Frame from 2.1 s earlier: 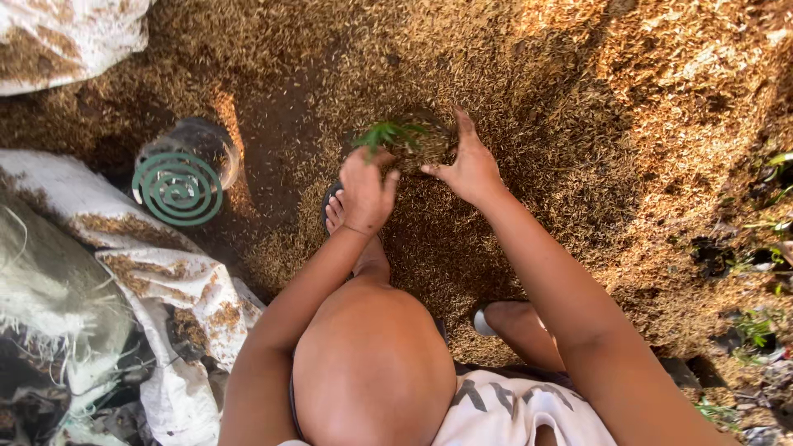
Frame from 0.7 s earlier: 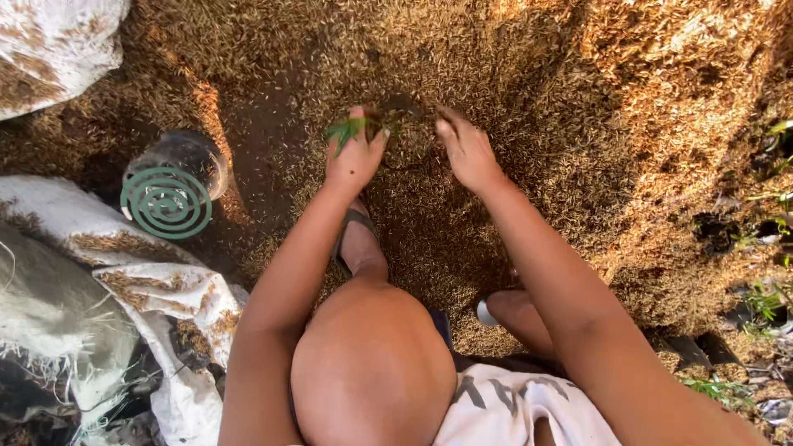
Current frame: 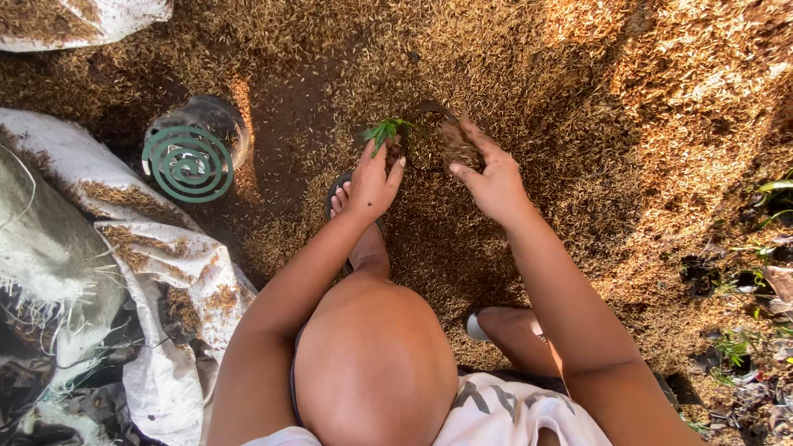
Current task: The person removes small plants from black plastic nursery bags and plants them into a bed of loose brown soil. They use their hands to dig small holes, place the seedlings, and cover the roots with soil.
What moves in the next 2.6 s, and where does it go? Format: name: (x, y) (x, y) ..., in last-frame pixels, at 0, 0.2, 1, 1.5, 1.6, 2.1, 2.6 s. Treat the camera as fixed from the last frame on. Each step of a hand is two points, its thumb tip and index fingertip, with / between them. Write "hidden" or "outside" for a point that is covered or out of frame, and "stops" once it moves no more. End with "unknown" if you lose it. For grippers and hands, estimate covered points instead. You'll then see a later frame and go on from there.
left hand: (401, 160)/(387, 137) (398, 158)/(387, 133) (403, 150)/(419, 111) (407, 137)/(398, 116) (412, 130)/(406, 115) (422, 126)/(419, 110) (416, 154)/(395, 163)
right hand: (452, 165)/(464, 130) (467, 150)/(473, 138) (438, 129)/(424, 116) (432, 164)/(433, 154) (434, 162)/(436, 157) (445, 124)/(458, 113) (437, 160)/(466, 121)

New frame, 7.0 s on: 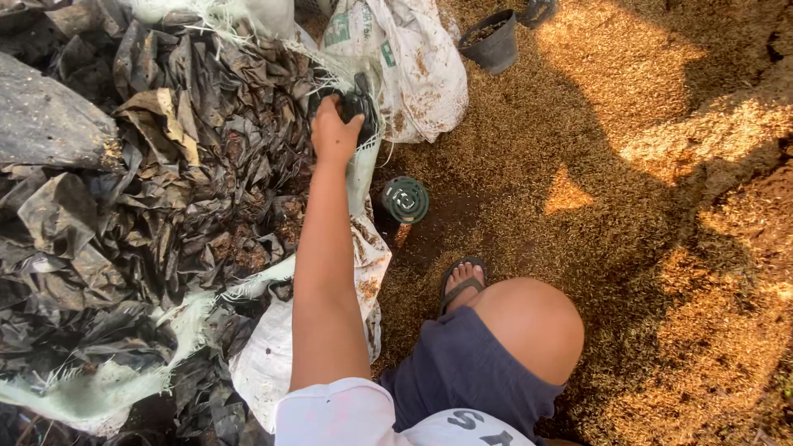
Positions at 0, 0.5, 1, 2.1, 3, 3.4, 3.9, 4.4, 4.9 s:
black plastic nursery bag: (349, 109) (397, 98) outside outside outside outside outside outside (784, 311)
crumpled black plastic nursery bag: (335, 102) (376, 78) (782, 231) hidden hidden hidden hidden hidden hidden
left hand: (357, 114)/(337, 99) (376, 102)/(367, 103) (762, 233)/(758, 225) (731, 281)/(788, 233) outside outside (778, 333)/outside (754, 278)/(759, 276) (771, 273)/(772, 271)

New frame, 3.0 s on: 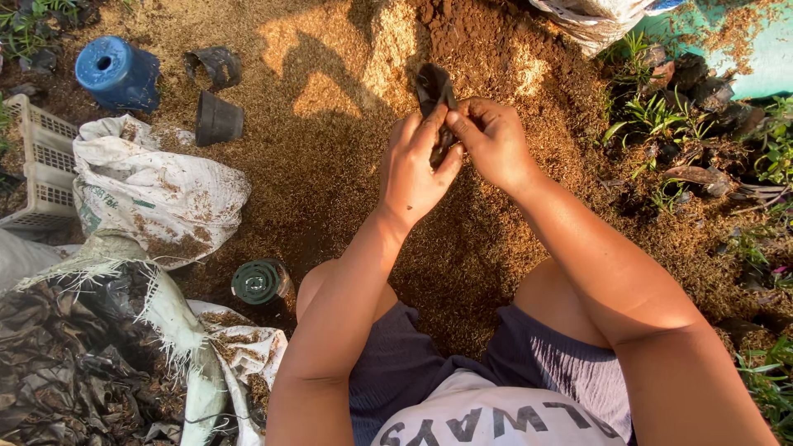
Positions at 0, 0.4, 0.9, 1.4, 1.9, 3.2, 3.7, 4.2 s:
black plastic nursery bag: (435, 105) (440, 104) (445, 105) (442, 126) (439, 134) (380, 217) (387, 219) (385, 225)
left hand: (454, 146)/(439, 113) (459, 142)/(442, 105) (448, 150)/(440, 131) (410, 132)/(412, 127) (415, 118)/(416, 116) (370, 209)/(361, 209) (376, 212)/(365, 216) (373, 218)/(363, 226)
right hand: (450, 116)/(450, 130) (463, 112)/(451, 125) (458, 115)/(461, 129) (451, 150)/(451, 137) (455, 136)/(455, 128) (463, 184)/(480, 146) (473, 215)/(443, 196) (464, 147)/(494, 120)

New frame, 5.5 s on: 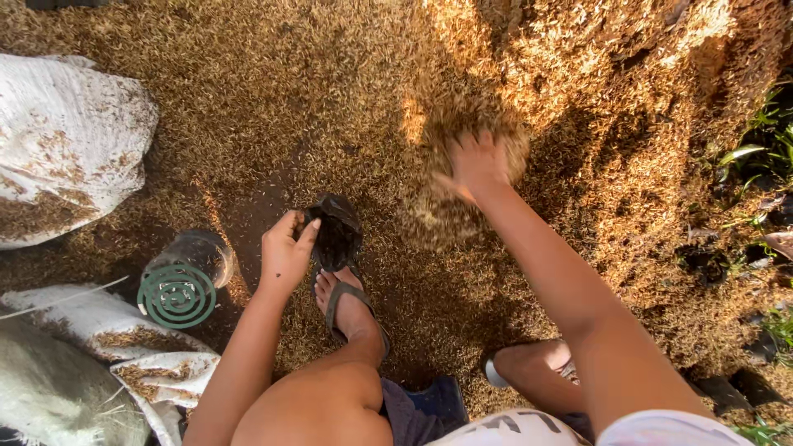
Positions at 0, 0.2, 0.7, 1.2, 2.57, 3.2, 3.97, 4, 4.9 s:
right hand: (425, 175)/(448, 132) (486, 140)/(528, 116) (492, 123)/(537, 105) (485, 111)/(537, 96) (387, 33)/outside (381, 3)/outside (405, 86)/(425, 40) (407, 96)/(428, 55) (463, 113)/(452, 94)

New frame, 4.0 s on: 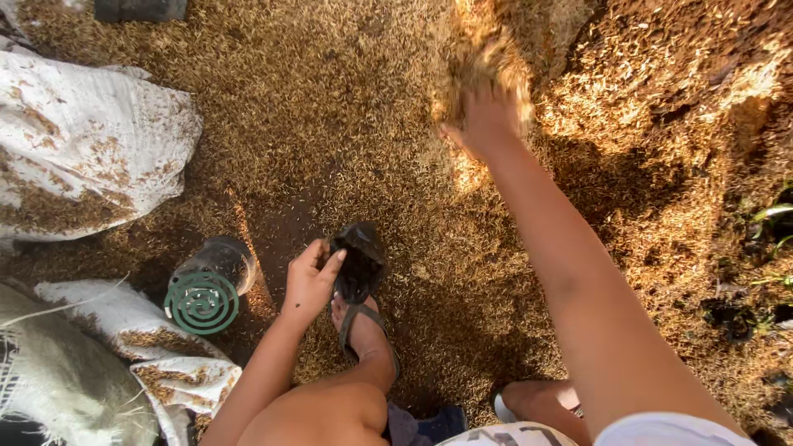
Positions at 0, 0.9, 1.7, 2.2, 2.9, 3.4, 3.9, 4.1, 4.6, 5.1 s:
black plastic nursery bag: (357, 261) (358, 262) (366, 253) (349, 228) (294, 201) (361, 220) (424, 232) (426, 233) (418, 218) (402, 238)
left hand: (341, 254)/(327, 265) (343, 253)/(330, 263) (351, 243)/(340, 256) (337, 232)/(323, 234) (273, 207)/(267, 198) (338, 218)/(338, 199) (410, 226)/(410, 206) (414, 229)/(413, 207) (402, 240)/(404, 213) (386, 245)/(391, 224)
right hand: (442, 130)/(466, 92) (499, 156)/(489, 136) (502, 210)/(517, 150) (415, 280)/(392, 258) (392, 237)/(385, 226) (464, 173)/(451, 140) (492, 204)/(498, 176) (446, 218)/(448, 197) (433, 238)/(425, 218) (410, 252)/(409, 240)

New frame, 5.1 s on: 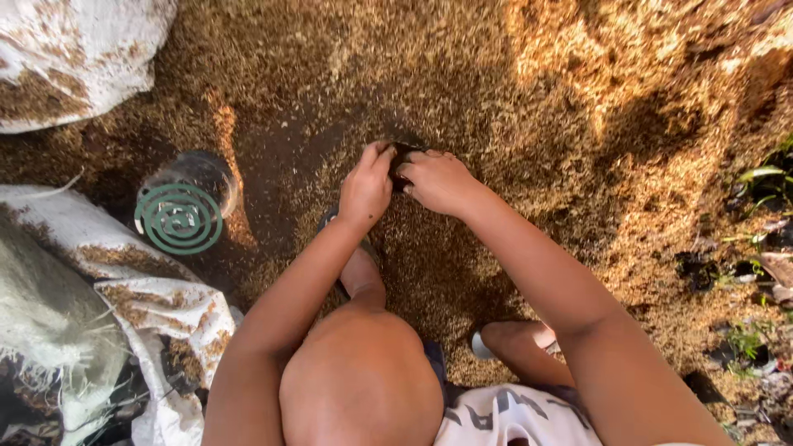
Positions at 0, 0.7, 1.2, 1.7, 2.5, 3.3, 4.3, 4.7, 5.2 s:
black plastic nursery bag: (404, 166) (411, 170) (402, 171) (406, 161) (409, 169) (404, 148) (407, 162) stops
left hand: (386, 172)/(394, 150) (385, 163)/(401, 147) (382, 168)/(397, 141) (371, 154)/(372, 138) (395, 152)/(395, 151) (368, 162)/(370, 165) (377, 183)/(376, 177) (389, 176)/(412, 164) (379, 168)/(390, 158)
right hand: (411, 182)/(410, 170) (469, 153)/(470, 135) (409, 171)/(400, 160) (413, 188)/(411, 173) (411, 183)/(412, 177) (438, 162)/(450, 159) (439, 139)/(445, 114) (468, 158)/(461, 146) (414, 166)/(409, 148)

